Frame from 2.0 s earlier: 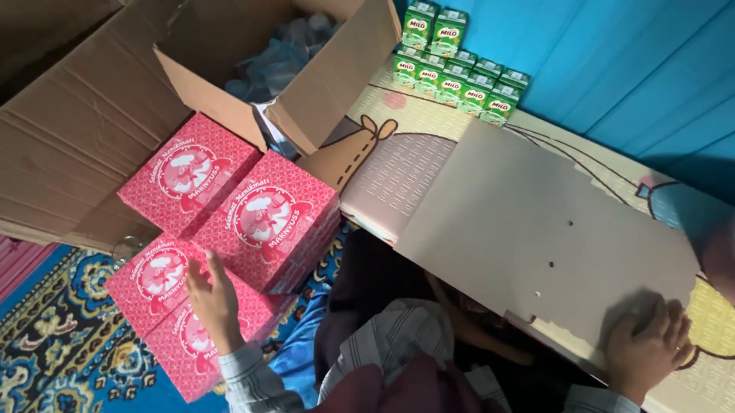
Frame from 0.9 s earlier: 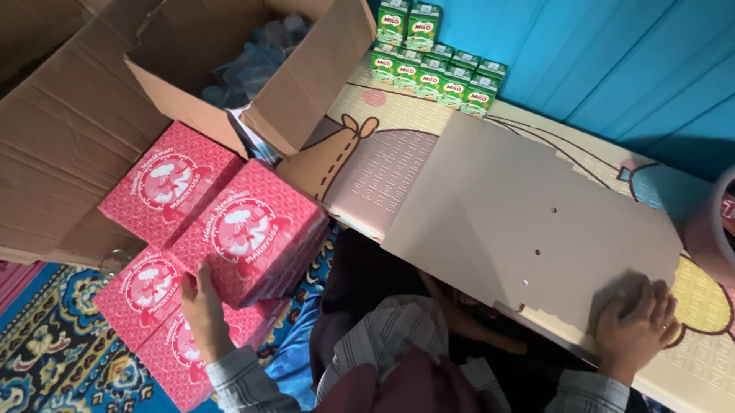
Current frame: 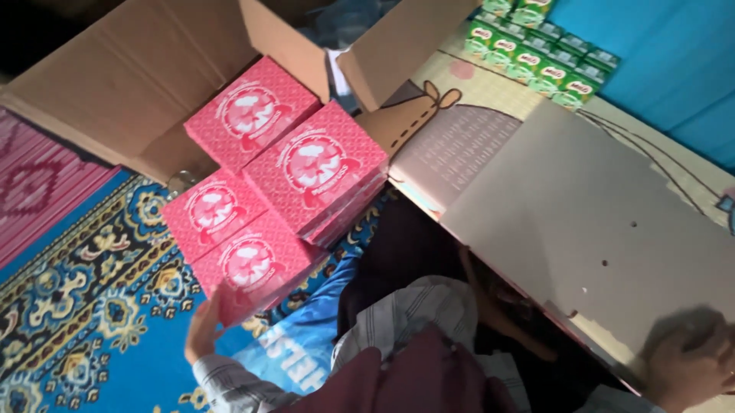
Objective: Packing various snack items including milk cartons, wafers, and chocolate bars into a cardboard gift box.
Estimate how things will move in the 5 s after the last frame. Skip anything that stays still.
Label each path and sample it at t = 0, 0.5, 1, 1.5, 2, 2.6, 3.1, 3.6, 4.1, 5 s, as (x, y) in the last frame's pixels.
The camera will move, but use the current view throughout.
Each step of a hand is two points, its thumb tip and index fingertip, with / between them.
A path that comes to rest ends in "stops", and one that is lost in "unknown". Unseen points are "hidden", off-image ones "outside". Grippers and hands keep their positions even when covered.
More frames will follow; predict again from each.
pink cardboard gift box: (253, 266) (250, 275) (158, 277) (415, 218) (626, 267) (643, 274) (629, 269) (629, 270) (631, 265) (623, 252)
left hand: (205, 292)/(219, 305) (213, 300)/(225, 304) (117, 321)/(133, 336) (311, 219)/(313, 212) (550, 232)/(518, 220) (524, 286)/(523, 232) (526, 275)/(524, 231) (552, 205)/(550, 186) (574, 195)/(587, 171) (596, 178)/(570, 178)
right hand: (687, 333)/(717, 317) (688, 331)/(721, 319) (693, 335)/(726, 324) (683, 343)/(714, 335) (661, 349)/(707, 341) (660, 362)/(678, 349) (629, 353)/(659, 339) (687, 325)/(734, 309) (692, 302)/outside (705, 258)/(695, 265)

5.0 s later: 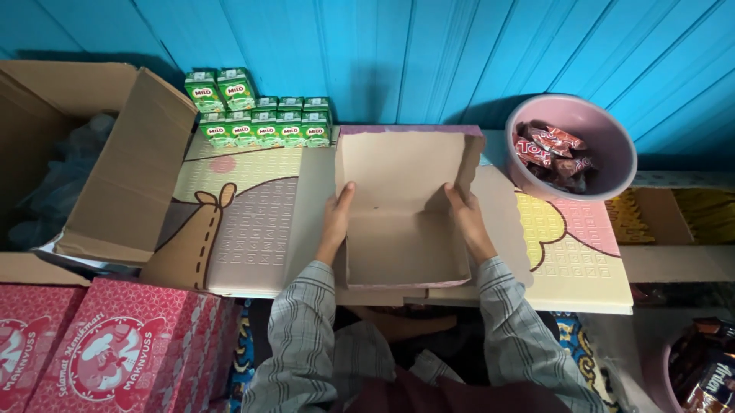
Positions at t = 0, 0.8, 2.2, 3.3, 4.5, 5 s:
pink cardboard gift box: (404, 216) (403, 210) (395, 217) (327, 220) (387, 214) (432, 200)
yellow Nabati wafer packet: hidden hidden hidden hidden outside (680, 255)
left hand: (351, 180)/(348, 185) (352, 184)/(345, 190) (361, 196)/(331, 210) (287, 232)/(281, 236) (340, 214)/(339, 213) (380, 193)/(377, 193)
right hand: (449, 183)/(456, 186) (443, 180)/(460, 188) (631, 243)/(616, 235) (733, 250)/outside outside (703, 323)/(703, 313)

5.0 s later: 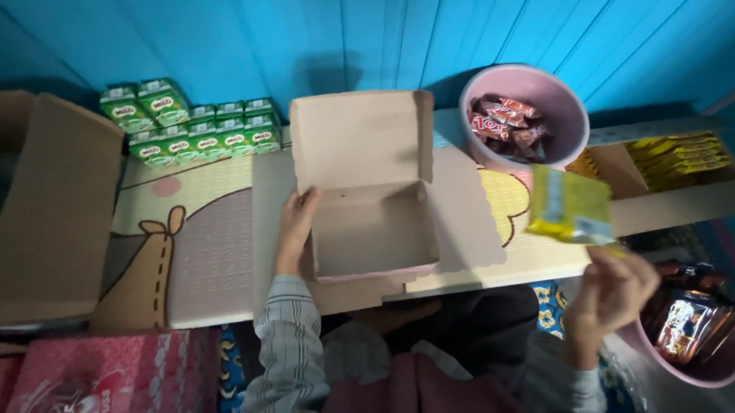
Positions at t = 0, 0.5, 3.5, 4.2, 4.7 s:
yellow Nabati wafer packet: (571, 206) (395, 287) (444, 270) (559, 267) (544, 264)
left hand: (316, 195)/(315, 195) (358, 315)/(376, 290) unknown
right hand: (595, 260)/(593, 252) (455, 316)/(452, 309) (475, 288)/(474, 263) (580, 299)/(569, 277) (567, 295)/(563, 283)

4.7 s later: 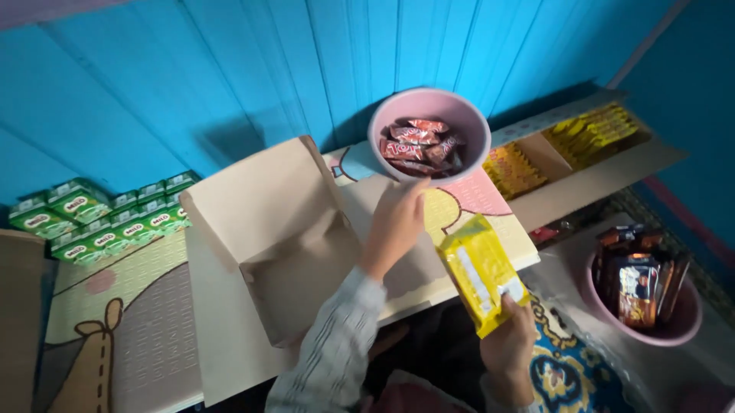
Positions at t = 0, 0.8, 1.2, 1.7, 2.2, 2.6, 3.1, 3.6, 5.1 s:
yellow Nabati wafer packet: (482, 275) (422, 314) (413, 328) (411, 328) (411, 329) (414, 329) (416, 328) (402, 326) (415, 328)
left hand: (420, 201)/(427, 183) (386, 338)/(379, 300) (373, 350)/(360, 299) (369, 343)/(357, 305) (367, 339)/(359, 306) (368, 337)/(364, 309) (370, 340)/(365, 318) (397, 372)/(386, 367) (357, 331)/(355, 305)
right hand: (508, 302)/(505, 290) (473, 318)/(455, 315) (463, 328)/(448, 319) (462, 329)/(447, 322) (462, 334)/(448, 329) (462, 333)/(448, 324) (466, 334)/(456, 334) (464, 323)/(440, 307) (464, 338)/(446, 333)

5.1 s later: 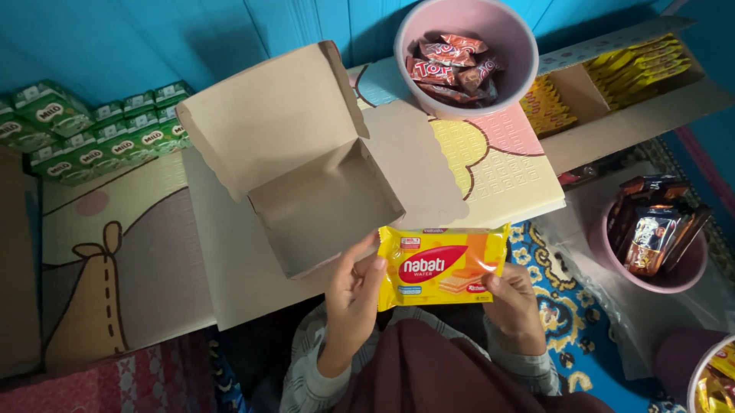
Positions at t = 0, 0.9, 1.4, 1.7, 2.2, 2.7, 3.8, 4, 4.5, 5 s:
yellow Nabati wafer packet: (442, 266) (442, 270) (445, 271) (445, 271) (443, 271) (430, 277) (436, 272) (436, 272) (443, 256) (444, 273)
left hand: (382, 266)/(379, 239) (394, 268)/(387, 243) (398, 271)/(394, 248) (397, 271)/(392, 248) (395, 272)/(390, 249) (385, 269)/(381, 251) (417, 235)/(414, 223) (416, 233)/(414, 223) (398, 253)/(382, 250) (369, 275)/(382, 267)
right hand: (492, 280)/(472, 273) (503, 271)/(476, 277) (504, 272)/(477, 272) (502, 272)/(480, 277) (502, 270)/(476, 271) (470, 296)/(453, 276) (438, 321)/(438, 312) (438, 321)/(438, 313) (473, 289)/(478, 295) (494, 283)/(492, 280)

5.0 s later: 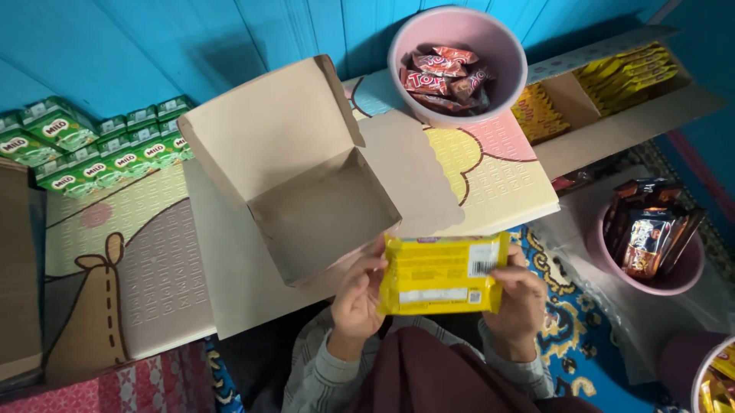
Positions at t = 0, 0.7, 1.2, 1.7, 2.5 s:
yellow Nabati wafer packet: (442, 274) (434, 263) (441, 261) (449, 269) (334, 239)
left hand: (369, 279)/(381, 270) (387, 274)/(378, 239) (395, 277)/(387, 256) (410, 299)/(415, 311) (298, 278)/(308, 276)
right hand: (492, 283)/(490, 280) (486, 259)/(473, 241) (490, 253)/(491, 236) (468, 254)/(487, 245) (377, 236)/(390, 224)

